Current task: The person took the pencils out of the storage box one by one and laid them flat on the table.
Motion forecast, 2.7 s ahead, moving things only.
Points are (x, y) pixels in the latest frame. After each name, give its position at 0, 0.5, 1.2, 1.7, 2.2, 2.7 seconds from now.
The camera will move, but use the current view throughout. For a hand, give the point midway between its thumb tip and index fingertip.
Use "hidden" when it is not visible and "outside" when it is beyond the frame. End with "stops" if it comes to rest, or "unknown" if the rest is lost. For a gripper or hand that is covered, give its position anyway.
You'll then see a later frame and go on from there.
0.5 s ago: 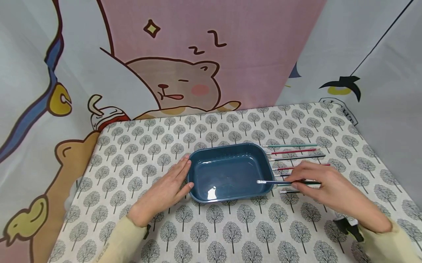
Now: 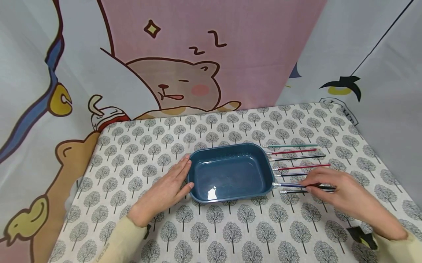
blue pencil with white eraser: (304, 186) (312, 191) (312, 197) stops
right hand: (311, 189) (320, 195) (319, 201) stops

